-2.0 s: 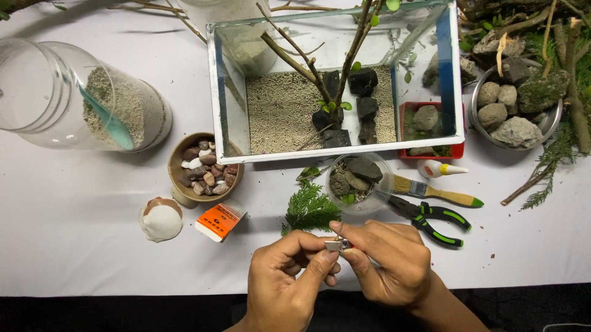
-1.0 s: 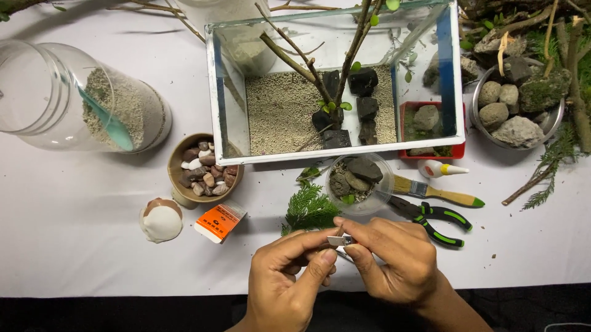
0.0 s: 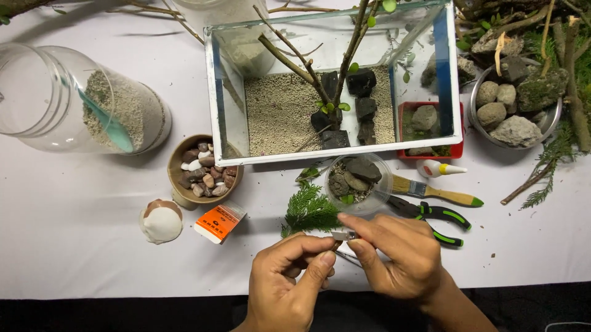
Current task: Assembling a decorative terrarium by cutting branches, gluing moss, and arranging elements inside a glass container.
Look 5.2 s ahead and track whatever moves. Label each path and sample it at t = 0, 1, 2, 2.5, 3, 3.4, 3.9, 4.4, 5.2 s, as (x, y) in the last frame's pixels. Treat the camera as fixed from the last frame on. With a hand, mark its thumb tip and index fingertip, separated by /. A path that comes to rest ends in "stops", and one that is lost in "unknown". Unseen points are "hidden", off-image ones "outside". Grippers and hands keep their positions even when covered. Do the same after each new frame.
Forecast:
red utility knife: (353, 236) (351, 239) (383, 207) (350, 239) (344, 238) (386, 205) (374, 251) (395, 245) (366, 241)
left hand: (331, 254)/(336, 245) (331, 261)/(335, 242) (320, 259)/(332, 244) (324, 260)/(336, 241) (325, 260)/(338, 243) (321, 260)/(332, 245) (323, 255)/(326, 246) (276, 290)/(278, 286) (296, 111)/(298, 128)
right hand: (351, 240)/(344, 216) (353, 246)/(339, 217) (382, 217)/(376, 192) (355, 248)/(341, 224) (348, 245)/(339, 224) (387, 217)/(387, 198) (366, 257)/(358, 225) (376, 247)/(373, 215) (358, 241)/(363, 220)

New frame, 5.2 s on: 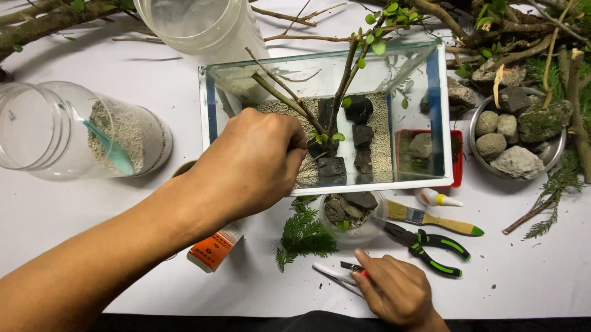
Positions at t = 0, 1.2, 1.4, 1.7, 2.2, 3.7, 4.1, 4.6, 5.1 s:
red utility knife: (363, 272) (358, 265) (358, 265) (358, 266) (358, 265) (373, 255) (368, 253) (378, 261) (378, 261)
left hand: (291, 147)/(294, 164) (287, 140)/(280, 158) (276, 132)/(264, 145) (256, 142)/(259, 144) (276, 129)/(270, 136) (280, 179)/(273, 178) (324, 280)/(319, 284) (337, 298)/(339, 303) (337, 287)/(323, 285)
right hand: (355, 271)/(360, 251) (350, 262)/(352, 246) (350, 264)/(352, 247) (348, 264)/(352, 247) (349, 264)/(353, 246) (351, 257)/(357, 248) (346, 265)/(354, 255) (349, 313)/(339, 281) (380, 269)/(344, 256)

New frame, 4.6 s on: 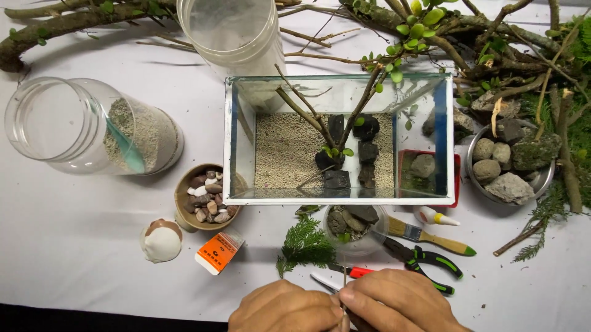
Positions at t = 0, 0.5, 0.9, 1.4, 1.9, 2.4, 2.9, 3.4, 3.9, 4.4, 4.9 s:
thin bare twig: (344, 286) (348, 284) hidden hidden hidden (359, 144) (352, 145) (353, 144) (352, 146) (355, 145) hidden
left hand: (346, 305)/(347, 310) (348, 295)/(337, 292) (387, 204)/(359, 205) (365, 146)/(343, 158) (340, 146)/(328, 158) (332, 141)/(325, 156) (316, 144)/(314, 157) (324, 147)/(316, 156) (330, 149)/(319, 155) (330, 149)/(319, 154) (335, 144)/(327, 153)
right hand: (352, 322)/(344, 290) (387, 280)/(352, 266) (385, 209)/(380, 192) (383, 157)/(375, 155) (375, 148)/(378, 159) (378, 144)/(390, 162) (378, 140)/(389, 154) (385, 144)/(393, 150) (386, 144)/(389, 149) (388, 145)/(390, 147) (391, 147)/(390, 158)

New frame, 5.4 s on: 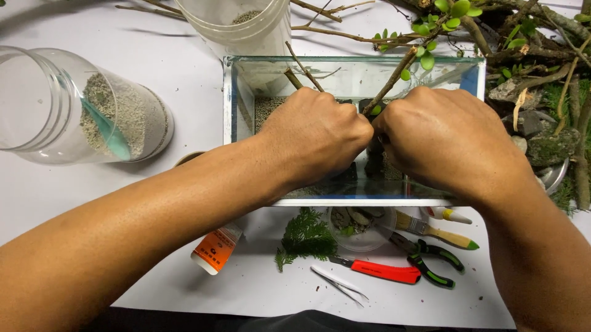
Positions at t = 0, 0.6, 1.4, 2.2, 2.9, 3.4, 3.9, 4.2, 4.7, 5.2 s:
left hand: (346, 131)/(339, 141) (345, 132)/(338, 140) (352, 122)/(330, 143) (344, 123)/(328, 141) (357, 120)/(326, 142) (357, 120)/(326, 140) (354, 120)/(328, 140) (356, 122)/(328, 142) (352, 122)/(331, 139) (349, 126)/(333, 139)
right hand: (410, 142)/(416, 147) (409, 143)/(417, 147) (518, 205)/(524, 195) (462, 233)/(466, 233) (484, 241)/(489, 247) (461, 228)/(476, 228) (436, 212)/(467, 198) (446, 215)/(473, 203) stops

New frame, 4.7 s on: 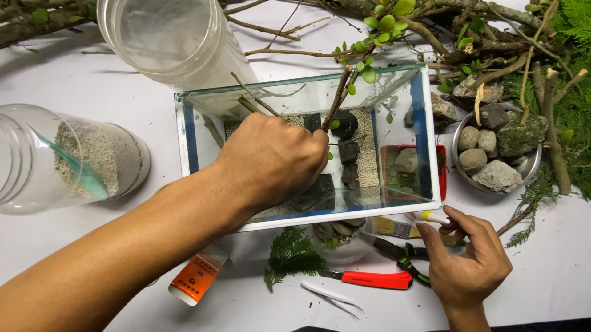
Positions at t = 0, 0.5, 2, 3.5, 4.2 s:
left hand: (311, 141)/(293, 160) (309, 145)/(295, 159) (307, 148)/(302, 154) (318, 146)/(319, 155) (320, 148)/(321, 152)

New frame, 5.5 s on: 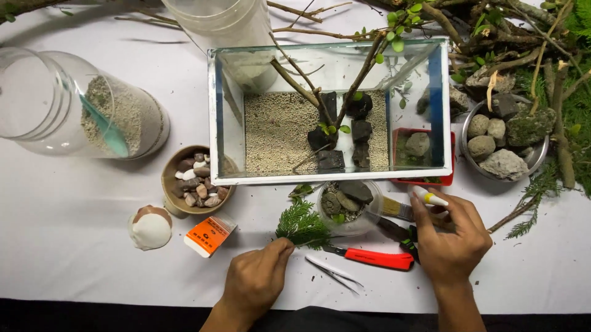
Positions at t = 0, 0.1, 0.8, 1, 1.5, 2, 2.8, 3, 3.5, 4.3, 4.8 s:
small white glue bottle: (419, 193) (421, 193) (339, 296) (335, 291) (332, 281) (346, 261) (355, 254) (357, 255) (365, 256) (364, 251) (368, 249)
white and yellow glue cap: (436, 200) (438, 199) (338, 290) (331, 287) (322, 278) (296, 238) (291, 222) (293, 223) (298, 225) stops
left hand: (290, 249)/(289, 245) (289, 245)/(288, 243) (337, 297)/(334, 281) (335, 290)/(332, 277) (323, 280)/(324, 272) (296, 244)/(294, 243) (311, 240)/(325, 239) (317, 238)/(322, 252) (304, 246)/(309, 253) (286, 242)/(291, 254) (289, 256)/(289, 258)
right hand: (414, 196)/(433, 189) (417, 194)/(430, 192) (340, 295)/(329, 277) (335, 291)/(325, 277) (329, 283)/(322, 273) (348, 266)/(343, 256) (353, 260)/(353, 250) (354, 260)/(355, 251) (361, 261)/(364, 249) (358, 254)/(363, 245) (360, 250)/(367, 241)

